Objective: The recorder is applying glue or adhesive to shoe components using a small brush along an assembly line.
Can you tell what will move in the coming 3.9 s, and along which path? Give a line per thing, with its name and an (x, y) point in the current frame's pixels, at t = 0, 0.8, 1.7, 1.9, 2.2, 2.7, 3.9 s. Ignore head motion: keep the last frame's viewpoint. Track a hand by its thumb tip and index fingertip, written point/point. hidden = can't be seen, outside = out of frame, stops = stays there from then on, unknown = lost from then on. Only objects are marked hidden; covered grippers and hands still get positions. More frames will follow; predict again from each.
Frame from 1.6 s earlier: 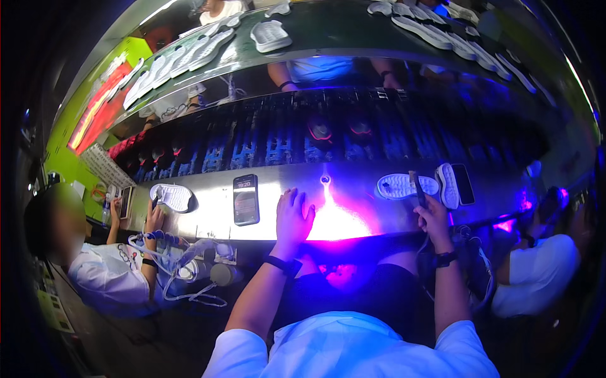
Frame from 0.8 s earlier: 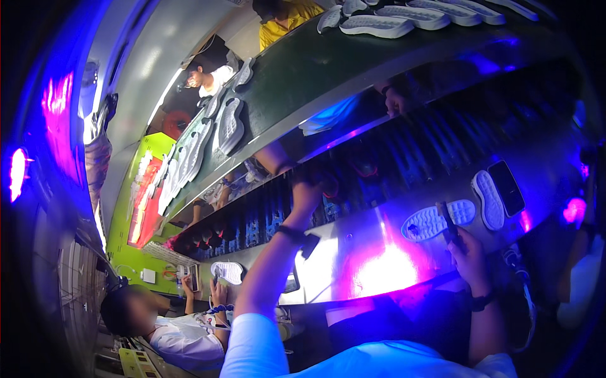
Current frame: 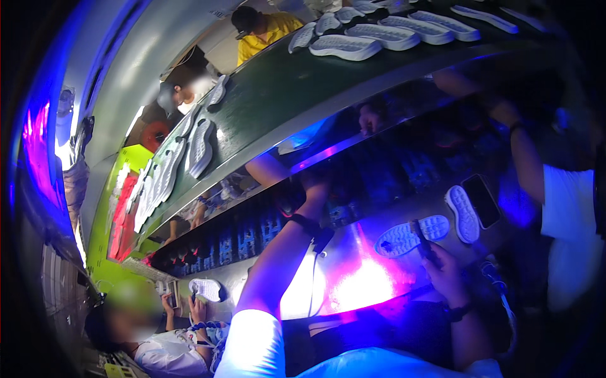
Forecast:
glue brush with hose: (424, 244) (429, 253) (384, 292) (384, 288) (394, 306) (394, 312) (425, 335)
black shoe upper with red trim: (319, 176) (322, 294) (345, 323) (349, 322) (353, 321) (351, 322) (364, 309)
left hand: (316, 177)/(308, 170) (358, 308)/(360, 274) (351, 346)/(342, 331) (349, 348)/(349, 335) (350, 348)/(351, 334) (348, 347)/(349, 333) (382, 319)/(364, 292)
right hand: (424, 262)/(425, 244) (429, 271)/(429, 257) (389, 303)/(391, 292) (388, 298)/(391, 288) (396, 318)/(401, 305) (397, 323)/(398, 312) (421, 347)/(421, 336)

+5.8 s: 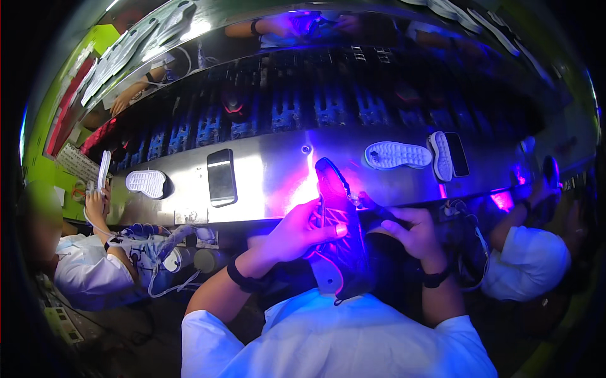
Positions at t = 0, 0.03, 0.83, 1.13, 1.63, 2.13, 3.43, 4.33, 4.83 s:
glue brush with hose: (379, 211) (379, 214) (392, 212) (383, 234) (402, 240) (407, 225) (378, 185) (392, 204) (405, 198)
black shoe upper with red trim: (339, 232) (340, 230) (350, 223) (330, 225) (337, 210) (329, 205) (326, 214) (304, 163) (285, 94)
left hand: (348, 237)/(347, 213) (347, 233)/(347, 211) (348, 207)/(351, 198) (333, 211)/(338, 200) (330, 193)/(331, 188) (310, 178)/(326, 191) (318, 191)/(336, 189) (286, 171)/(284, 145) (293, 86)/(286, 97)
right hand: (383, 228)/(381, 210) (384, 233)/(382, 216) (396, 224)/(395, 209) (390, 248)/(389, 233) (411, 254)/(407, 240) (411, 240)/(411, 221) (381, 204)/(381, 186) (393, 224)/(393, 205) (404, 217)/(404, 199)

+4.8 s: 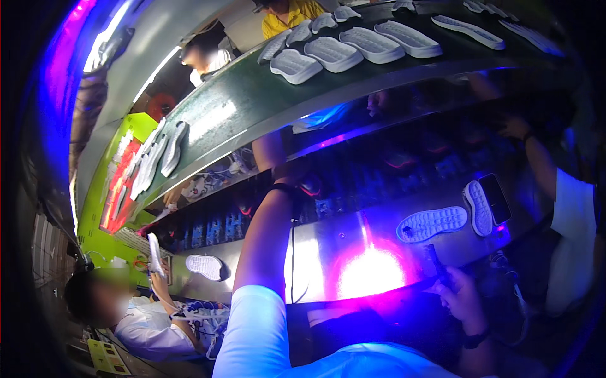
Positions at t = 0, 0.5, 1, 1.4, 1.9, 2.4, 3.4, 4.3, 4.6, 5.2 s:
glue brush with hose: (439, 267) (444, 258) (444, 219) (439, 222) (442, 220) (453, 220) (453, 222) (450, 227) stops
black shoe upper with red trim: (399, 157) (399, 157) (399, 157) (399, 157) (399, 157) (399, 157) (399, 157) (361, 158) (332, 170) (325, 175)
black shoe upper with red trim: (436, 144) (436, 144) (436, 144) (436, 144) (436, 144) (436, 144) (436, 144) (436, 144) (436, 144) (414, 151)
left hand: (317, 165)/(314, 177) (312, 206)/(302, 196) (350, 255)/(333, 238) (347, 256)/(334, 241) (348, 253)/(334, 239) (357, 251)/(344, 237) (350, 252)/(341, 238) (415, 164)/(409, 155) (379, 173)/(375, 165) (425, 159)/(422, 156)
right hand: (437, 288)/(439, 268) (442, 275)/(444, 259) (440, 239)/(442, 228) (435, 238)/(436, 229) (439, 238)/(440, 226) (450, 237)/(449, 227) (451, 238)/(452, 224) (447, 245)/(448, 232) stops

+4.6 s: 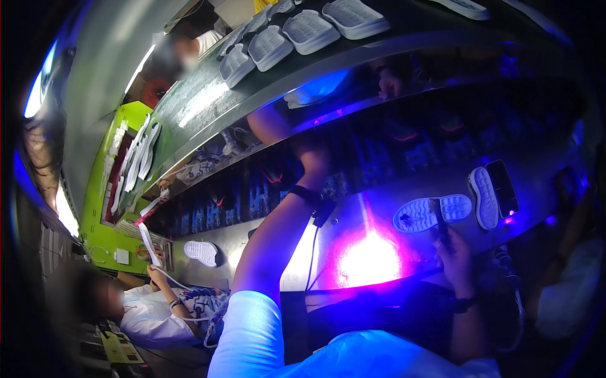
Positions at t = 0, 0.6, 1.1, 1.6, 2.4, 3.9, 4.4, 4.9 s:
glue brush with hose: (440, 223) (441, 223) (443, 217) (443, 219) (445, 217) (402, 268) (408, 276) (413, 299)
black shoe upper with red trim: (309, 156) (296, 173) stops
black shoe upper with red trim: (403, 132) (394, 133) (335, 146) (381, 133) (351, 267) (347, 293) (350, 293) (354, 295)
left hand: (357, 159)/(355, 150) (414, 143)/(412, 140) (357, 149)/(359, 150) (388, 145)/(386, 139) (331, 279)/(336, 245) (362, 320)/(365, 304) (364, 320)/(369, 303) (370, 316)/(373, 297)
right hand: (437, 242)/(438, 228) (437, 243)/(441, 225) (438, 236)/(441, 221) (439, 238)/(441, 222) (441, 237)/(442, 223) (403, 279)/(405, 267) (410, 287)/(410, 274) (415, 309)/(413, 298)

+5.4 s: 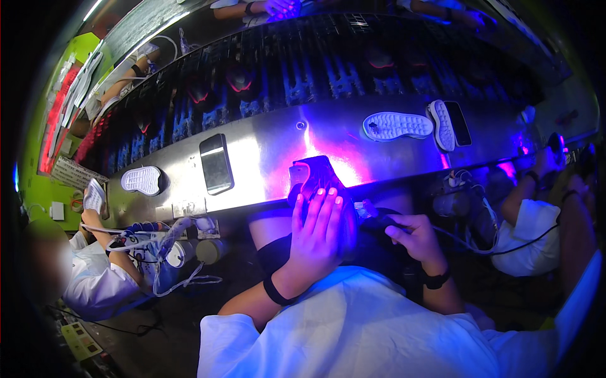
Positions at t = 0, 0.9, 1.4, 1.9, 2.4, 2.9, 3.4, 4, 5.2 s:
glue brush with hose: (383, 218) (412, 214) (408, 158) (392, 144) (395, 148) (398, 170) (397, 190) (404, 187) (416, 160)
black shoe upper with red trim: (323, 200) (347, 176) (349, 145) (334, 162) (351, 183) (354, 192) (351, 191) (350, 180) (353, 182)
left hand: (342, 229)/(337, 198) (372, 188)/(358, 149) (372, 162)/(345, 112) (335, 195)/(321, 133) (359, 232)/(352, 161) (367, 216)/(358, 168) (365, 192)/(353, 168) (362, 182)/(352, 154) (328, 163)/(355, 170)
right hand: (386, 229)/(381, 220) (408, 228)/(407, 213) (409, 173)/(411, 156) (397, 160)/(394, 143) (400, 165)/(396, 142) (404, 184)/(397, 165) (401, 199)/(396, 182) (410, 202)/(404, 186) (429, 174)/(421, 153)

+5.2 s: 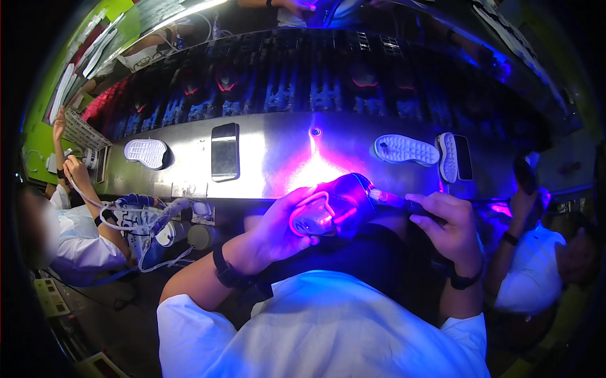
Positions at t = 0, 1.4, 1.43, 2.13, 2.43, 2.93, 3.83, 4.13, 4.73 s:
glue brush with hose: (402, 202) (396, 192) (398, 191) (392, 205) (418, 183) (424, 187) (416, 178) (426, 191) (427, 175)
black shoe upper with red trim: (331, 206) (353, 183) (356, 184) (354, 162) (289, 90) (267, 71) (302, 77) stops
black shoe upper with red trim: (364, 77) (364, 77) (364, 77) (364, 77) (364, 77) (364, 77) (385, 61) (423, 70) (403, 157)
left hand: (303, 184)/(333, 195) (339, 207)/(331, 157) (341, 209)/(334, 158) (341, 184)/(321, 135) (290, 84)/(269, 78) (287, 70)/(273, 63) (330, 66)/(326, 66) (365, 74)/(363, 76) (349, 177)/(357, 140)
right hand: (414, 221)/(410, 196) (399, 205)/(402, 181) (400, 204)/(403, 179) (392, 216)/(392, 199) (414, 203)/(416, 187) (418, 202)/(420, 189) (411, 192)/(415, 180) (418, 206)/(423, 194) (423, 191)/(424, 175)

